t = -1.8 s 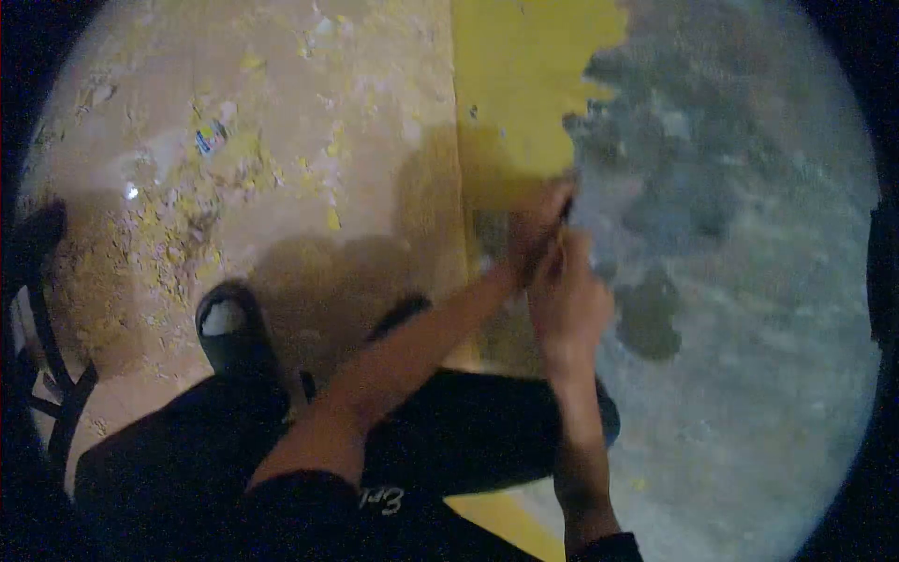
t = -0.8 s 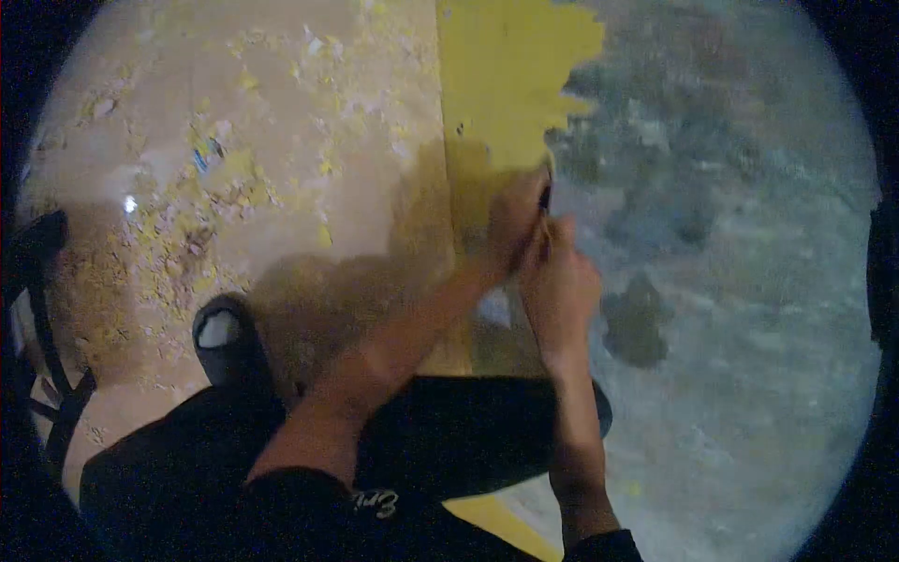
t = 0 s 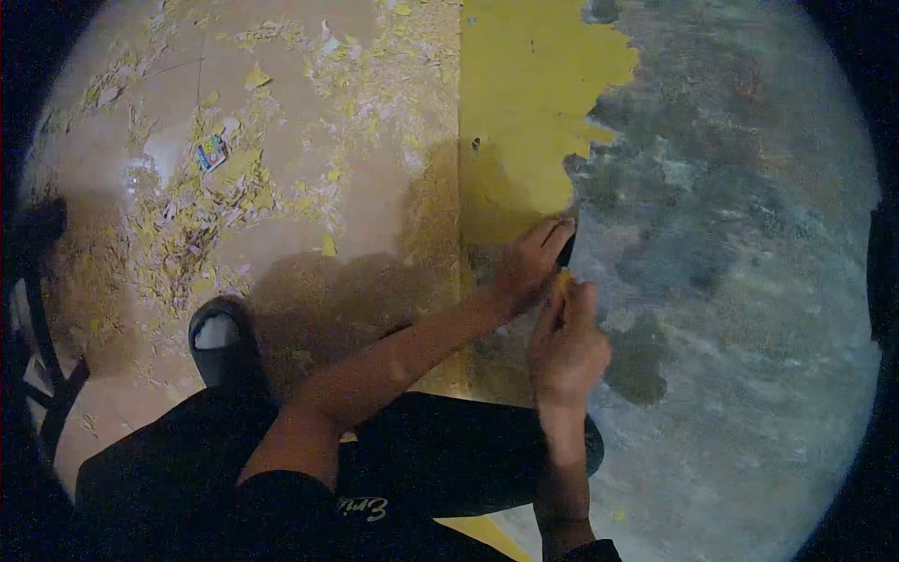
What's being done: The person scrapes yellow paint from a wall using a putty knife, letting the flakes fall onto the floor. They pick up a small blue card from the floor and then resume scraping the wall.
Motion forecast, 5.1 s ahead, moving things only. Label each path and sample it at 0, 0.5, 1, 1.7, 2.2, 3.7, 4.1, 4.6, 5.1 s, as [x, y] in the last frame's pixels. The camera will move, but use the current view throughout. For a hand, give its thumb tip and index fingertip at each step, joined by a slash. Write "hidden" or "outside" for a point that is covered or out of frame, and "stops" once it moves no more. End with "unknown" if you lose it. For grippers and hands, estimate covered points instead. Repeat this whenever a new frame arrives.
putty knife with wooden handle: [563, 267] [619, 267] [657, 257] [660, 284] [596, 216] [575, 234] [530, 240] [546, 295] [528, 274]
left hand: [560, 252]/[564, 218] [555, 227]/[562, 204] [585, 221]/[583, 203] [602, 306]/[612, 247] [580, 246]/[582, 203] [569, 239]/[567, 218] [514, 242]/[512, 217] [529, 299]/[538, 263] [538, 277]/[530, 255]
right hand: [558, 294]/[566, 288] [654, 286]/[658, 278] [738, 311]/[710, 278] [774, 302]/[730, 314] [639, 188]/[616, 208] [570, 195]/[568, 215] [522, 246]/[532, 237] [546, 322]/[560, 308] [516, 324]/[534, 295]

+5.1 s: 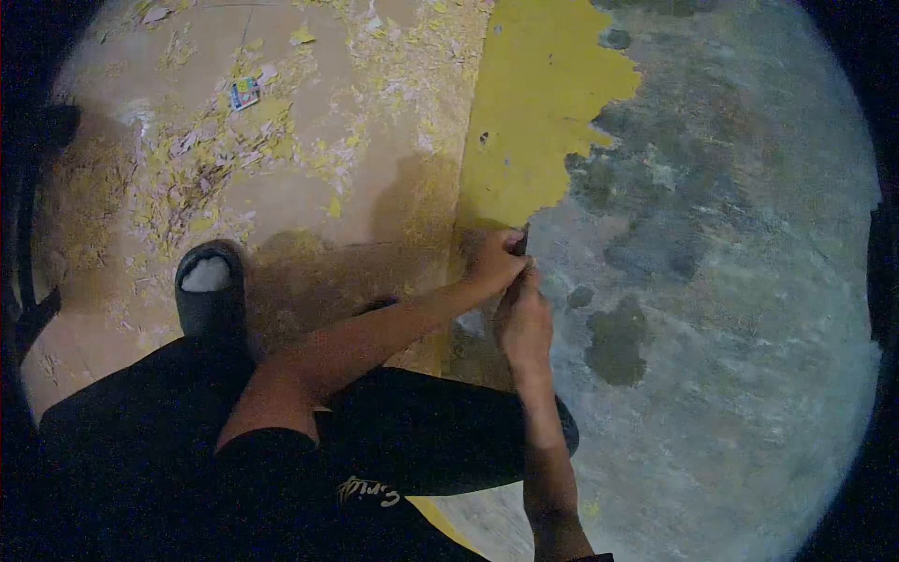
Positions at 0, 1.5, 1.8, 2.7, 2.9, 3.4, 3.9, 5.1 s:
putty knife with wooden handle: [524, 253] [513, 251] [520, 260] [516, 248] [518, 259] [510, 255] [504, 272] [495, 247]
left hand: [531, 259]/[524, 240] [518, 249]/[525, 236] [524, 251]/[528, 238] [519, 241]/[522, 233] [517, 245]/[518, 236] [516, 241]/[515, 234] [508, 275]/[508, 252] [504, 250]/[507, 230]
right hand: [512, 294]/[530, 269] [499, 278]/[507, 272] [503, 280]/[515, 272] [500, 273]/[509, 266] [503, 277]/[513, 269] [500, 277]/[508, 273] [495, 299]/[504, 295] [488, 282]/[497, 273]

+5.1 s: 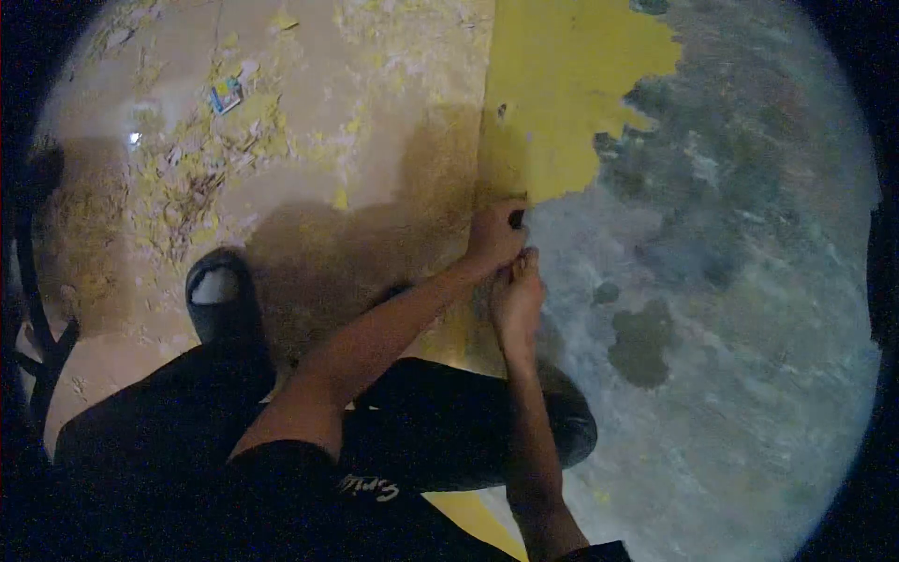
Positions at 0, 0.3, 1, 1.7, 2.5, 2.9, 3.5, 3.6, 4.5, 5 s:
putty knife with wooden handle: [517, 236] [516, 248] [504, 245] [499, 236] [495, 236] [492, 261] [493, 254] [488, 245] [484, 241] [489, 247]
left hand: [527, 238]/[530, 216] [521, 246]/[526, 224] [512, 246]/[518, 224] [508, 238]/[511, 219] [504, 234]/[506, 213] [497, 261]/[500, 238] [495, 248]/[496, 233] [495, 243]/[497, 225] [492, 244]/[493, 232] [495, 244]/[500, 230]
right hand: [509, 278]/[519, 266] [495, 280]/[514, 267] [487, 280]/[496, 274] [481, 267]/[493, 253] [482, 264]/[492, 254] [480, 288]/[493, 278] [473, 272]/[489, 258] [473, 265]/[490, 249] [469, 262]/[481, 252] [475, 267]/[490, 252]

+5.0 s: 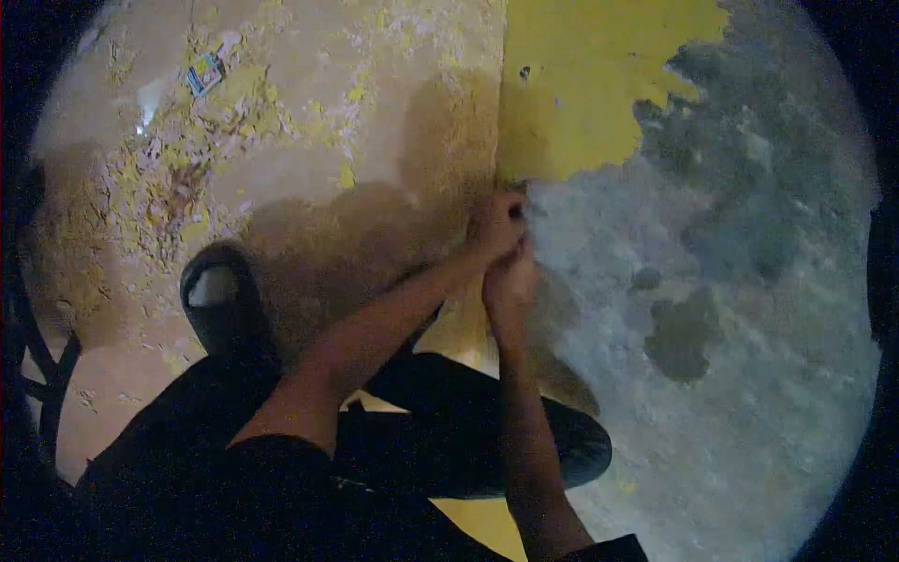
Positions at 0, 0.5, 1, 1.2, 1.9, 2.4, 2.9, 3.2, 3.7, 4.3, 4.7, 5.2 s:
putty knife with wooden handle: [515, 225] [525, 221] [525, 218] [534, 216] [634, 145] [599, 110] [450, 16] outside [275, 14] [434, 61] [411, 91] [428, 131]
small blue card: [205, 74] [205, 74] [205, 74] [205, 74] [205, 74] [205, 74] [205, 74] [205, 74] [203, 62] [202, 45] [171, 63] [238, 64]
left hand: [521, 221]/[526, 205] [525, 217]/[527, 203] [530, 210]/[535, 198] [516, 179]/[518, 183] [526, 53]/[536, 33] [498, 40]/[508, 47] outside outside [223, 35]/[195, 16] [156, 65]/[159, 55] [73, 109]/[85, 131] unknown
right hand: [501, 248]/[516, 231] [501, 249]/[519, 233] [503, 239]/[518, 234] [547, 240]/[553, 238] [667, 248]/[691, 201] [634, 210]/[657, 151] [487, 46]/[504, 21] [367, 2]/outside [311, 17]/outside [493, 91]/[515, 64] [469, 128]/[494, 92] [490, 168]/[519, 119]

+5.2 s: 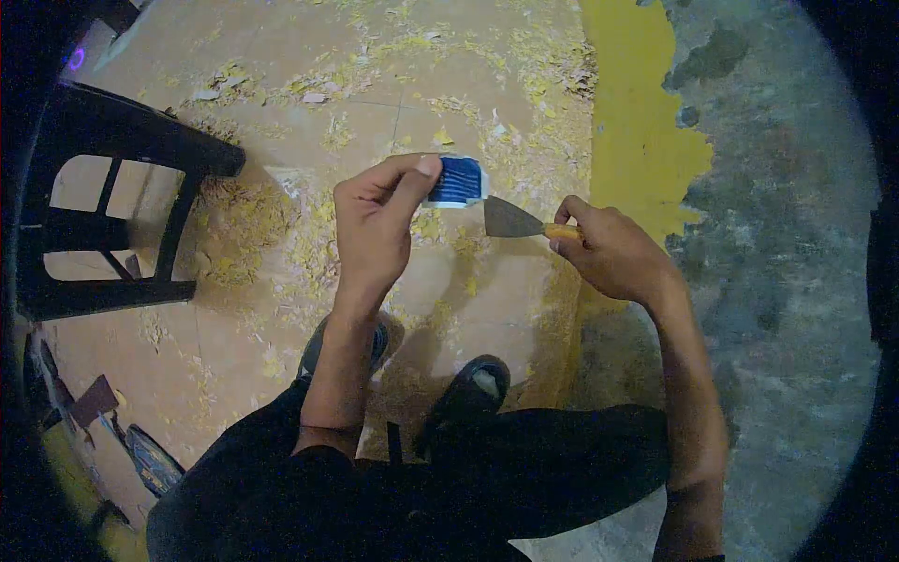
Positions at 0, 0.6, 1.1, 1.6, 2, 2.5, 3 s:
putty knife with wooden handle: [535, 226] [489, 275] [515, 258] [588, 244] [598, 247] [625, 291] [650, 347]
small blue card: [454, 181] [489, 234] [397, 172] [396, 200] stops
left hand: [429, 162]/[439, 160] [471, 214]/[467, 215] [395, 171]/[377, 141] [595, 249]/[591, 235] [606, 257]/[600, 235] [615, 296]/[610, 270] [630, 321]/[632, 308]
right hand: [557, 241]/[570, 226] [505, 267]/[533, 277] [543, 262]/[555, 250] [592, 252]/[602, 248] [617, 256]/[624, 248] [638, 308]/[644, 292] [651, 372]/[665, 355]

